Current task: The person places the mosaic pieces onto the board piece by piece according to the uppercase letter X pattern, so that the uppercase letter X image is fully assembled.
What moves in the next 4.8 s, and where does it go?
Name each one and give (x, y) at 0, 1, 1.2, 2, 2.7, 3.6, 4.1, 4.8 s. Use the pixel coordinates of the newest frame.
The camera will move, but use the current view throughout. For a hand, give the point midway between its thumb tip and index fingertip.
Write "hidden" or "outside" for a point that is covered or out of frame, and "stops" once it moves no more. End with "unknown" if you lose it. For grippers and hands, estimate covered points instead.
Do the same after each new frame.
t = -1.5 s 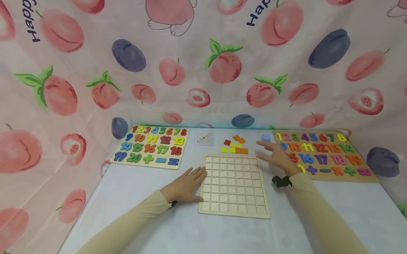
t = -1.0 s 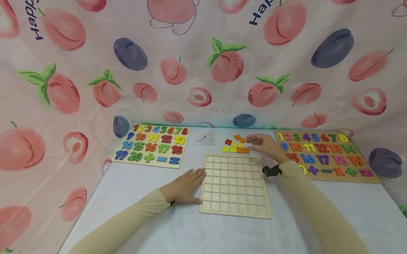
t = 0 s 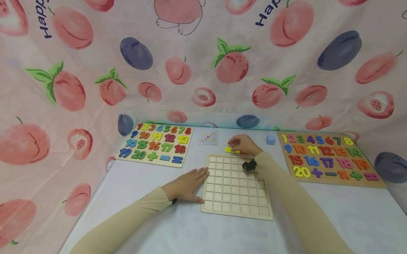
yellow square tile: (228, 150) (227, 149) (227, 149) (226, 150) (226, 150) (227, 146) (230, 145) (226, 160)
right hand: (230, 147) (228, 149) (228, 150) (228, 150) (228, 151) (229, 147) (231, 147) (228, 162)

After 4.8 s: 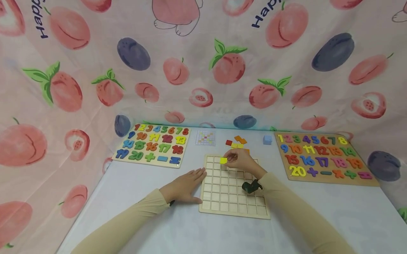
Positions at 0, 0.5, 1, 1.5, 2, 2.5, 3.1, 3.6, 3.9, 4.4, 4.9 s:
yellow square tile: (223, 160) (217, 163) stops
right hand: (225, 162) (219, 164) (218, 165) (219, 166) (219, 166) (224, 157) (234, 147) (234, 150) (232, 150) (233, 150) (229, 151)

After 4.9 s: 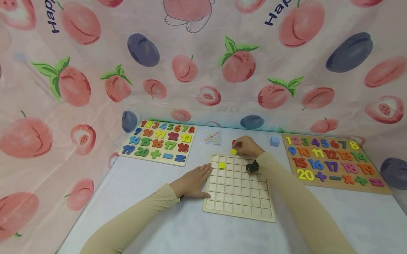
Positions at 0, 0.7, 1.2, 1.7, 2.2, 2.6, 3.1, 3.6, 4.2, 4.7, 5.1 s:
yellow square tile: (233, 152) (233, 152) (231, 152) (231, 151) (232, 150) (232, 150) (229, 156) (229, 168) (230, 171) stops
right hand: (235, 151) (234, 152) (233, 152) (232, 152) (234, 151) (234, 151) (232, 157) (232, 170) (233, 174) stops

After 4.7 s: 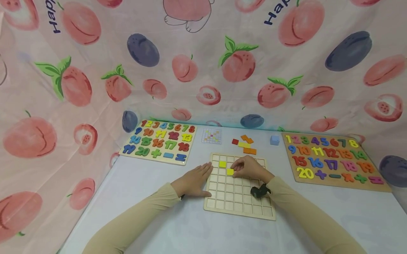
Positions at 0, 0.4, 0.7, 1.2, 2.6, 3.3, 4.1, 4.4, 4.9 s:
red square tile: (235, 141) (235, 141) (235, 141) (235, 141) (232, 142) (228, 145) stops
right hand: (233, 173) (233, 172) (233, 172) (236, 156) (233, 142) (230, 144) (227, 147) stops

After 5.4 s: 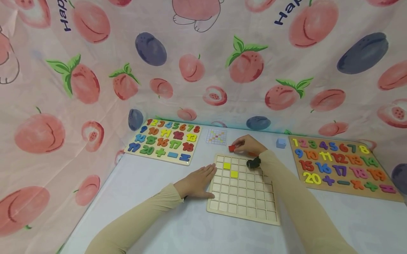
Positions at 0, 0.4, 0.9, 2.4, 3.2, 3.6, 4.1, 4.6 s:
red square tile: (232, 148) (233, 145) (237, 147) (244, 180) stops
right hand: (234, 148) (235, 146) (240, 148) (246, 182) (246, 183) (246, 181) (247, 178) (258, 158)

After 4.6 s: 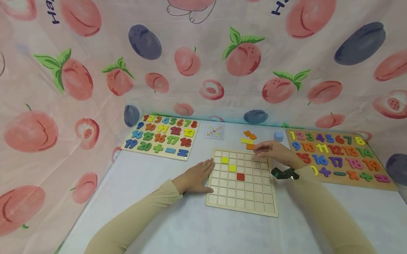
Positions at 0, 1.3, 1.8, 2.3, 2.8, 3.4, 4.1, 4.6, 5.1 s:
orange square tile: (256, 147) (256, 147) (256, 146) (257, 146) (257, 146) (258, 145) (259, 145) (257, 150) (252, 161)
right hand: (255, 152) (258, 148) (257, 147) (257, 147) (258, 147) (259, 147) (259, 147) (258, 151) (254, 162)

